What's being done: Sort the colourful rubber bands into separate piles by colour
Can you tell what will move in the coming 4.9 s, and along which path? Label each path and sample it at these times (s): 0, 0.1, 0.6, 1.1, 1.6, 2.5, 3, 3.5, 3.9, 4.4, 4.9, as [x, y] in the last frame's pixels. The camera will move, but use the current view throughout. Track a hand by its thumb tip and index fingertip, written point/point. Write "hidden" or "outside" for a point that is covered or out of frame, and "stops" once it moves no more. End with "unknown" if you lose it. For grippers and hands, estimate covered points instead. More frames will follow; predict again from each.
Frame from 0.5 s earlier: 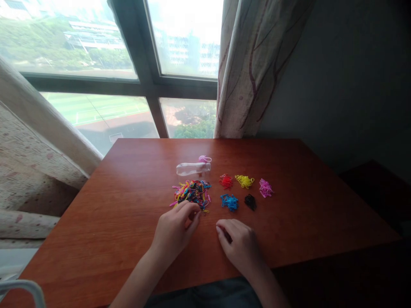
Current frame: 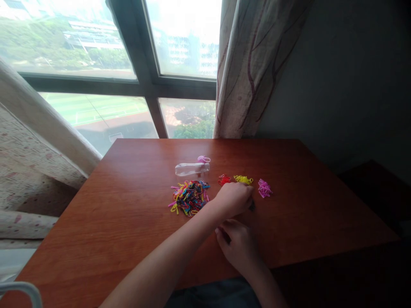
yellow rubber band: hidden hidden hidden [194, 215] [194, 215] [194, 215] [194, 216] [194, 215] [199, 215] [204, 220] [248, 179]
left hand: [250, 197]/[248, 197] [248, 199]/[247, 198] [202, 220]/[206, 223] [185, 223]/[190, 222] [187, 223]/[191, 222] [186, 223]/[191, 221] [186, 224]/[191, 222] [186, 223]/[191, 220] [187, 227]/[195, 224] [192, 229]/[194, 231] [191, 227]/[194, 229]
right hand: [221, 229]/[217, 234] [221, 228]/[218, 234] [219, 227]/[214, 228] [212, 218]/[208, 216] [200, 224]/[199, 225] [203, 223]/[199, 224] [201, 217]/[198, 220] [201, 218]/[199, 222] [204, 218]/[201, 222] [209, 224]/[207, 229] [252, 180]/[252, 183]

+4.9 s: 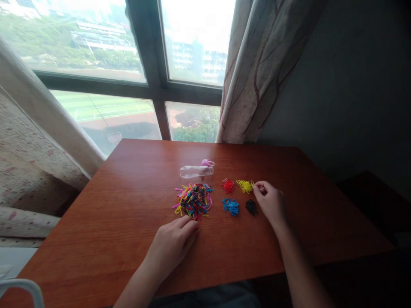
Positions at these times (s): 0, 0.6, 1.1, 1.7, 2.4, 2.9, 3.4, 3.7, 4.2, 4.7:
red rubber band: hidden [196, 221] [224, 192] [225, 185] hidden hidden hidden hidden hidden hidden
red rubber band: hidden hidden hidden hidden [196, 219] [196, 218] [204, 210] [217, 192] [225, 182] hidden
left hand: [195, 229]/[197, 231] [192, 223]/[194, 227] [221, 194]/[222, 196] [219, 185]/[221, 188] [192, 224]/[193, 223] [193, 223]/[194, 223] [201, 213]/[203, 213] [213, 193]/[214, 194] [223, 184]/[225, 183] [194, 213]/[197, 213]
right hand: [255, 185]/[254, 188] [229, 220]/[223, 222] [218, 231]/[212, 234] [217, 230]/[212, 233] [217, 231]/[212, 234] [217, 230]/[212, 233] [213, 223]/[210, 219] [213, 223]/[209, 219] [215, 224]/[208, 220] [213, 221]/[209, 219]

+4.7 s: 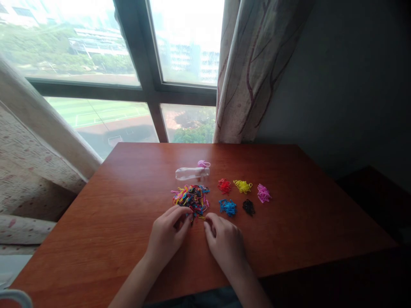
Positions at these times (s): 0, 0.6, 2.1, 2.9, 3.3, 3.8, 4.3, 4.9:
yellow rubber band: [202, 218] [201, 221] [245, 197] [246, 187] [243, 184] hidden hidden hidden
left hand: [189, 216]/[192, 216] [187, 221]/[191, 220] [188, 223]/[192, 224] [189, 224]/[192, 225] [189, 224]/[192, 225] [186, 223]/[190, 222] stops
right hand: [209, 224]/[205, 222] [209, 224]/[206, 229] [250, 194]/[249, 197] [251, 186]/[250, 190] [247, 182]/[246, 185] [218, 214]/[214, 219] [210, 227]/[205, 230] [210, 226]/[206, 230]

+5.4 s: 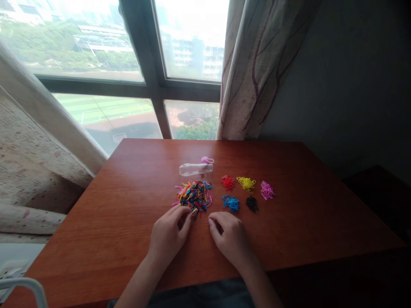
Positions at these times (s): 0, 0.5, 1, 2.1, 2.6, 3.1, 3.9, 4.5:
black rubber band: hidden [203, 209] [204, 213] [255, 207] stops
yellow rubber band: hidden [196, 215] [196, 215] [196, 215] [196, 215] [196, 215] [194, 218] [242, 180]
left hand: [190, 216]/[191, 216] [188, 222]/[190, 220] [190, 222]/[192, 222] [189, 223]/[192, 222] [190, 222]/[192, 222] [193, 220]/[193, 222] [189, 220]/[190, 222] [236, 184]/[237, 186]
right hand: [213, 220]/[209, 224] [209, 215]/[207, 216] [210, 218]/[207, 221] [259, 208]/[259, 210] [238, 215]/[234, 218] [225, 220]/[221, 224] stops

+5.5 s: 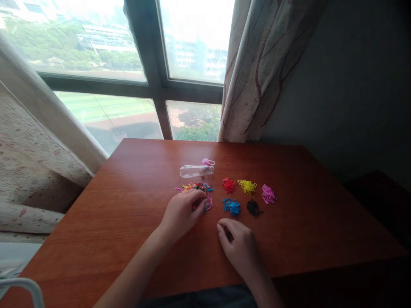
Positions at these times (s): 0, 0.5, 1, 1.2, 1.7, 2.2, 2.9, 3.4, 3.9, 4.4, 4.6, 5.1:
pink rubber band: hidden hidden hidden hidden [210, 203] [210, 203] [210, 203] [210, 202] [208, 206] [239, 199] [271, 196] hidden
left hand: [205, 201]/[207, 202] [184, 225]/[189, 225] stops
right hand: [221, 226]/[217, 230] [210, 223]/[207, 226] [194, 235]/[195, 233] [196, 234]/[195, 234] [197, 223]/[195, 223] [201, 222]/[196, 225] [215, 211]/[214, 207] [215, 207]/[213, 208] [213, 209]/[210, 209] [243, 203]/[242, 204] [273, 196]/[273, 198] [261, 202]/[260, 204]

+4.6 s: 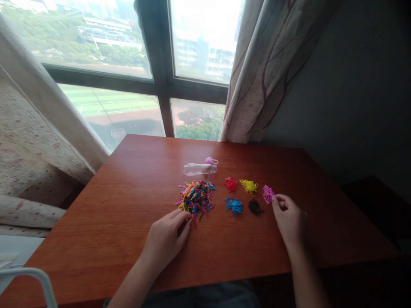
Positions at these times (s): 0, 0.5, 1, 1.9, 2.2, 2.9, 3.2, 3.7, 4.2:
red rubber band: [195, 222] [195, 222] [198, 219] [203, 213] [227, 183] hidden hidden hidden hidden
left hand: [189, 221]/[192, 223] [188, 221]/[191, 222] [193, 226]/[189, 228] [200, 214]/[199, 217] [222, 185]/[220, 188] [215, 189]/[215, 189] [203, 209]/[203, 210] [192, 224]/[194, 224] [191, 223]/[194, 224]
right hand: [275, 196]/[274, 198] [263, 202]/[261, 203] [222, 221]/[217, 223] [223, 222]/[218, 225] [223, 223]/[217, 224] [224, 222]/[217, 224] [223, 222]/[218, 225] [217, 223]/[212, 224] [203, 221]/[203, 225]

